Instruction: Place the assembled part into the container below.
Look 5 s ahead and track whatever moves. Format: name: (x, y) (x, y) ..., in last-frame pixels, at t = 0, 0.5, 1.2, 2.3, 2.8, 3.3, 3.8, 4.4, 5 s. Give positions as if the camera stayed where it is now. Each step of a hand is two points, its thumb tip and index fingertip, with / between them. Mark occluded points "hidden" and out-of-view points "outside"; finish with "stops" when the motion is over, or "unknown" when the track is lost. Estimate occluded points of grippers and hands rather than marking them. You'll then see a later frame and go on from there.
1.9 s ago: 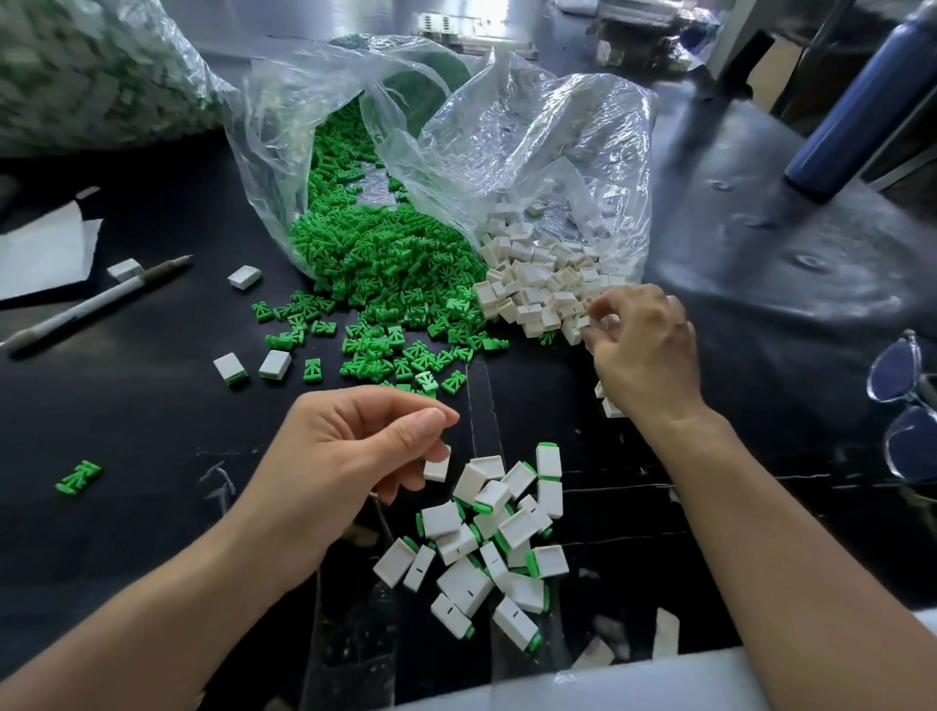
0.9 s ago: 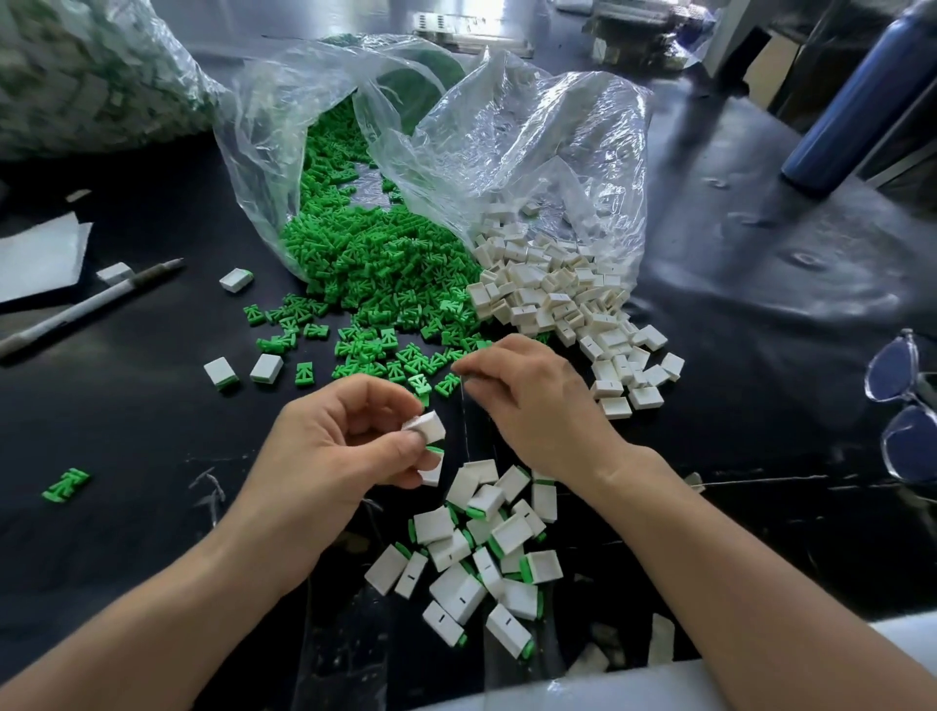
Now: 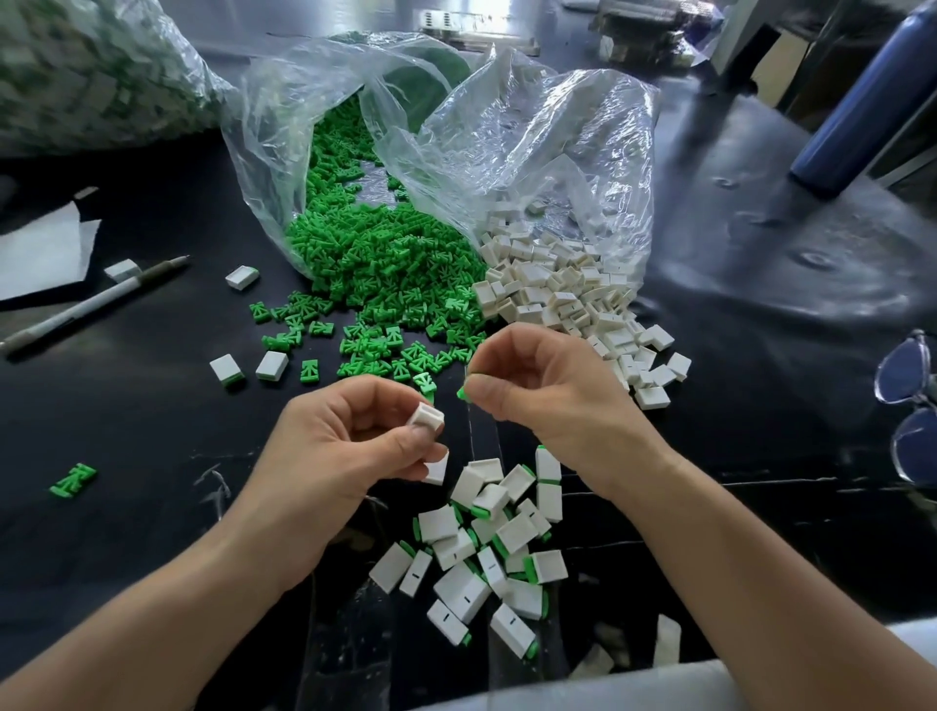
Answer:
green plastic clip: (463, 393) (443, 413) (439, 423) (444, 398) (434, 406) hidden hidden hidden (428, 407)
left hand: (440, 441)/(448, 417) (443, 438)/(452, 418) (443, 437)/(447, 423) (451, 424)/(450, 403) (458, 436)/(466, 405) (448, 438)/(459, 421) (448, 439)/(460, 424) (449, 447)/(460, 423) (444, 434)/(458, 396)
right hand: (454, 387)/(467, 377) (441, 402)/(435, 398) (435, 412)/(440, 438) (459, 365)/(437, 437) (436, 374)/(406, 468) (429, 400)/(415, 468) (408, 388)/(400, 470) (405, 396)/(345, 423) (432, 389)/(422, 445)

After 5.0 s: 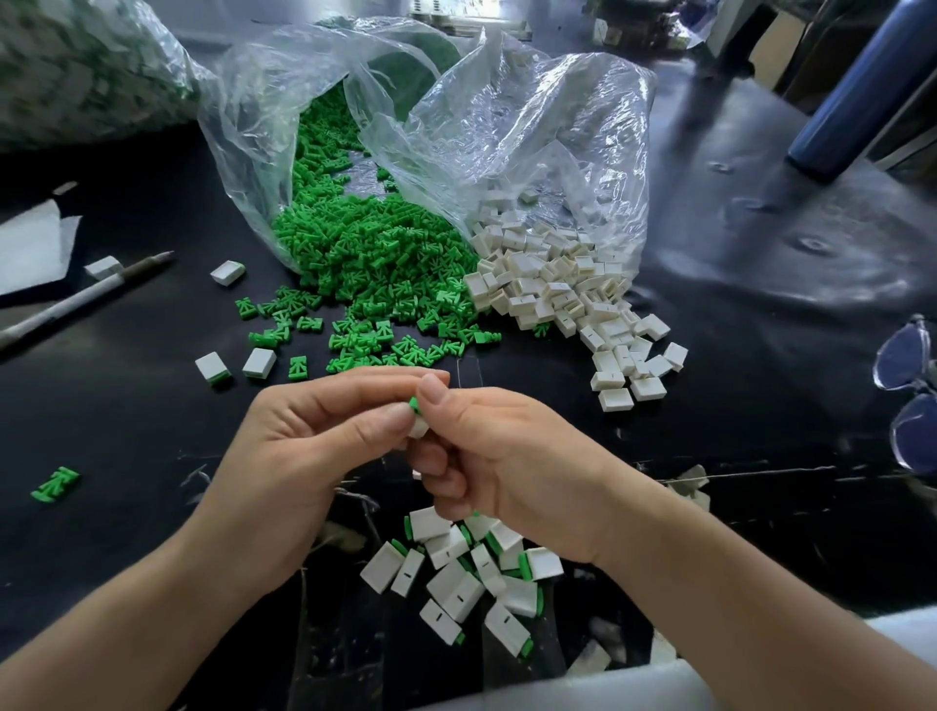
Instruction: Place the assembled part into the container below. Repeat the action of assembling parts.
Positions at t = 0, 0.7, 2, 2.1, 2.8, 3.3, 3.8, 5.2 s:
white plastic block: (419, 427) hidden (396, 427) (394, 426) (428, 439) (448, 439) (476, 551) (476, 551)
green plastic clip: (414, 405) hidden hidden hidden (439, 418) (451, 416) (499, 544) (499, 544)
white plastic block: hidden hidden hidden hidden hidden (594, 341) (523, 350) (429, 434)
left hand: (430, 432)/(447, 392) (433, 416)/(456, 383) (424, 446)/(443, 409) (424, 442)/(447, 406) (428, 437)/(452, 412) (461, 486)/(464, 408) (463, 467)/(468, 405) (446, 462)/(445, 436)
right hand: (418, 385)/(410, 443) (397, 390)/(400, 440) (397, 400)/(382, 425) (397, 396)/(378, 416) (571, 305)/(577, 309) (579, 330)/(585, 320) (521, 346)/(511, 331) (465, 369)/(464, 355)

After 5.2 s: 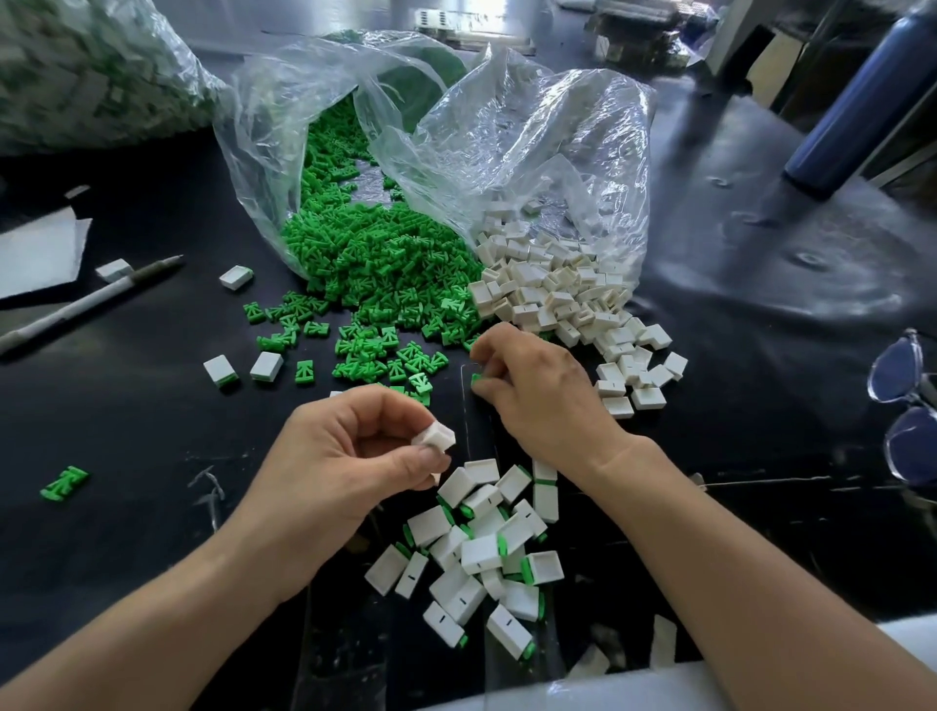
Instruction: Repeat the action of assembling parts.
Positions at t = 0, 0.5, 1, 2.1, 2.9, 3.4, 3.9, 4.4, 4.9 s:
white plastic block: (435, 438) (422, 427) (418, 430) (415, 421) (419, 425) (408, 434) (409, 417) (420, 436) (411, 435)
green plastic clip: (477, 380) (442, 412) (442, 422) (435, 418) (443, 425) (434, 419) (425, 414) (415, 420) hidden
left hand: (451, 465)/(450, 440) (443, 443)/(436, 430) (442, 451)/(438, 428) (436, 444)/(444, 420) (453, 457)/(450, 423) (459, 438)/(459, 404) (461, 434)/(466, 393) (412, 443)/(449, 421) (436, 457)/(450, 412)
right hand: (469, 375)/(467, 362) (445, 413)/(434, 407) (433, 424)/(429, 423) (426, 418)/(437, 432) (430, 373)/(382, 438) (422, 404)/(388, 477) (420, 386)/(354, 459) (424, 412)/(414, 465) (397, 405)/(395, 448)

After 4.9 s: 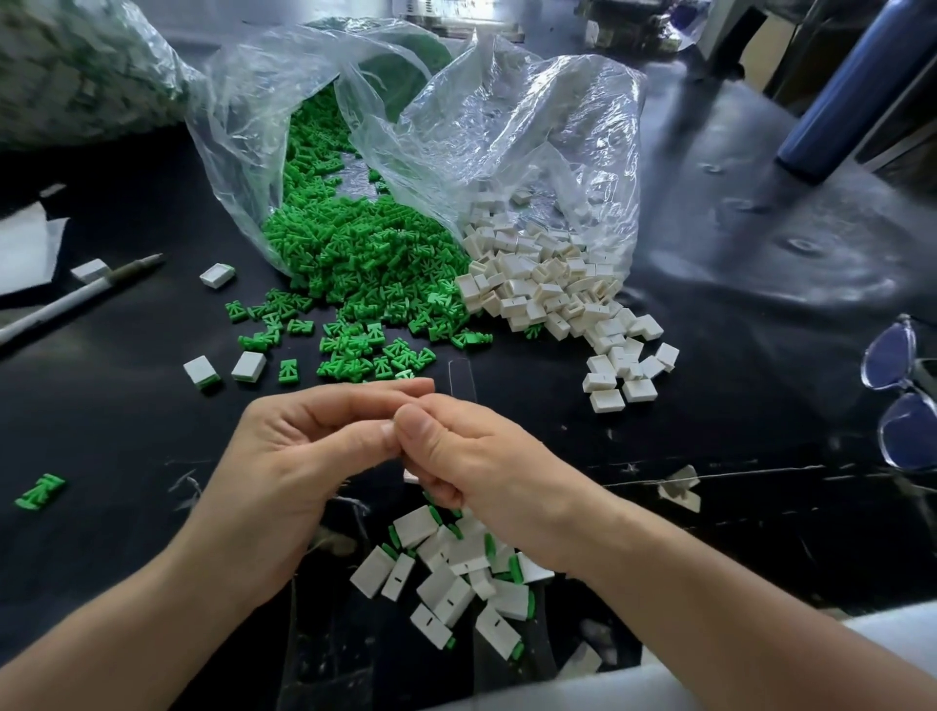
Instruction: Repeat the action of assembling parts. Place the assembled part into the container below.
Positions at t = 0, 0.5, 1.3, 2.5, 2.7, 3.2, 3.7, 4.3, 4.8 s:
white plastic block: (395, 434) (388, 433) (410, 432) (456, 517) stops
white plastic block: hidden hidden hidden hidden hidden (492, 372) (478, 375) (426, 444) (401, 431)
left hand: (416, 459)/(433, 410) (413, 461)/(432, 418) (415, 420)/(433, 392) (421, 468)/(350, 492) (423, 487)/(348, 497) (481, 524)/(438, 516) (464, 477)/(455, 371) (455, 456)/(449, 415) (421, 448)/(423, 431)
right hand: (379, 404)/(378, 449) (383, 404)/(356, 416) (416, 374)/(400, 474) (538, 341)/(530, 339) (505, 352)/(501, 346) (472, 369)/(465, 361) (473, 365)/(453, 346) (438, 389)/(463, 402) (417, 357)/(412, 334)

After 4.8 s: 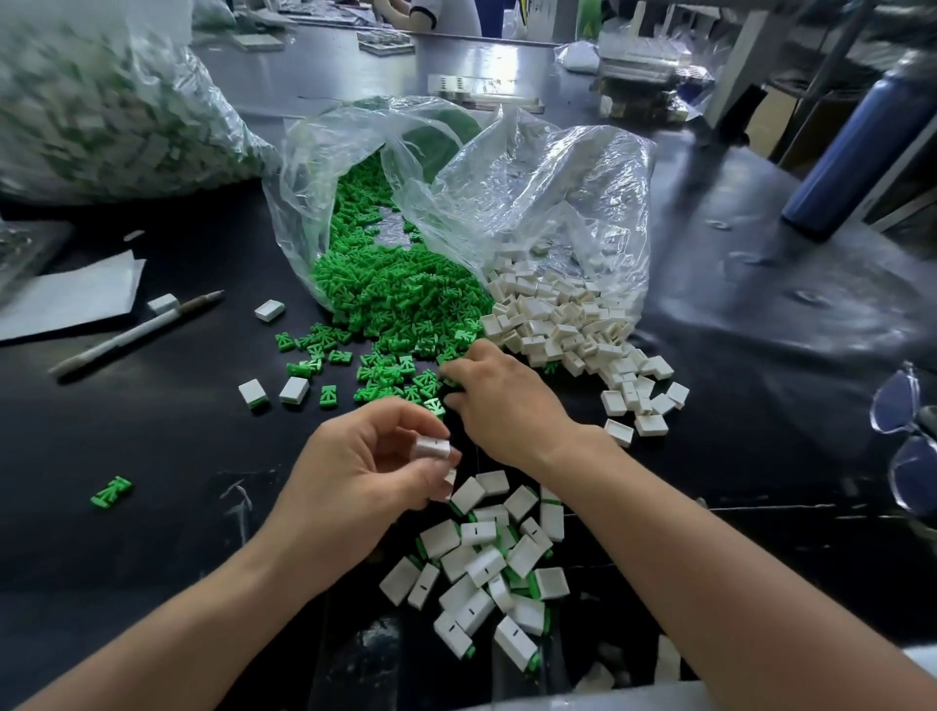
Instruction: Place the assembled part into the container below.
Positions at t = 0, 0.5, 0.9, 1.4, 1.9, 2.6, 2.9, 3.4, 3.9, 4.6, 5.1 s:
white plastic block: (430, 449) (443, 426) (453, 430) (455, 434) (455, 434) (453, 429) (452, 423) (449, 435) stops
green plastic clip: hidden (499, 387) (488, 408) (495, 405) (490, 409) (483, 404) (479, 416) (473, 435) stops
left hand: (447, 466)/(451, 448) (460, 440)/(446, 424) (458, 445)/(458, 431) (463, 446)/(456, 434) (473, 454)/(472, 434) (453, 436)/(463, 419) (461, 440)/(460, 426) (469, 445)/(469, 437) (473, 448)/(470, 433) (476, 450)/(471, 432) (476, 451)/(470, 441)
right hand: (443, 386)/(438, 366) (481, 396)/(481, 381) (475, 425)/(471, 396) (484, 422)/(487, 399) (484, 407)/(474, 391) (481, 409)/(471, 401) (477, 415)/(465, 411) (466, 435)/(457, 428) (465, 442)/(474, 456) (475, 427)/(460, 422) (471, 432)/(464, 426)

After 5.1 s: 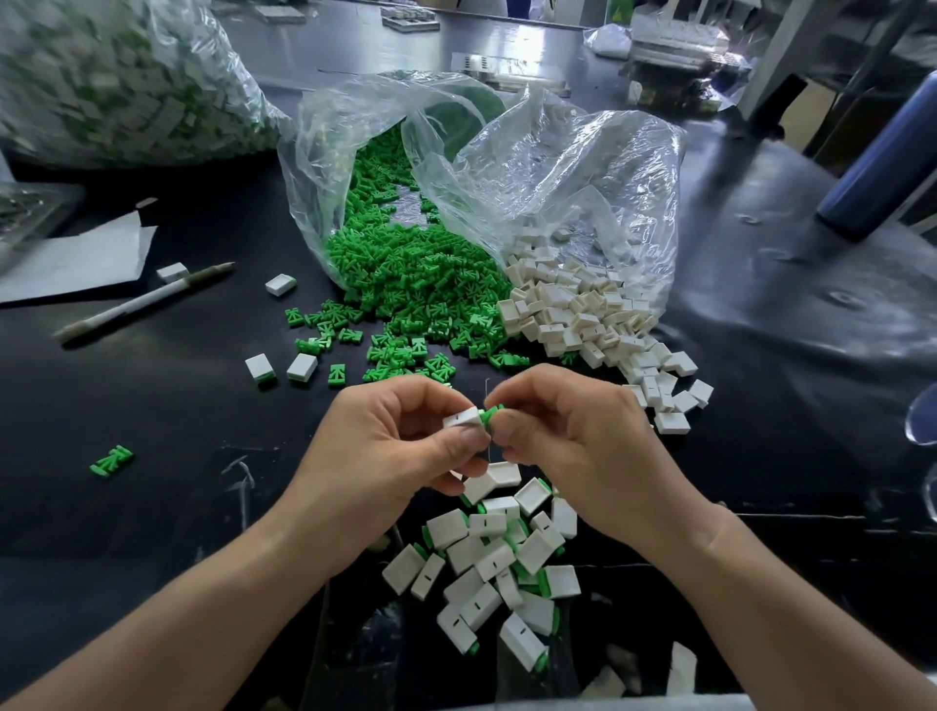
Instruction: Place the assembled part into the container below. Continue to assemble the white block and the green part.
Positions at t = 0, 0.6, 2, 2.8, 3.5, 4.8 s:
white plastic block: (463, 421) (463, 457) hidden hidden (475, 417) (553, 582)
green plastic clip: (490, 416) (484, 454) (486, 407) hidden hidden (572, 570)
left hand: (490, 439)/(485, 429) (482, 473)/(481, 474) (490, 437)/(511, 408) (475, 429)/(506, 389) (479, 434)/(504, 381) (506, 486)/(524, 477)
right hand: (485, 419)/(479, 413) (505, 456)/(514, 467) (486, 388)/(455, 465) (467, 406)/(465, 459) (462, 412)/(436, 430) (590, 353)/(598, 343)

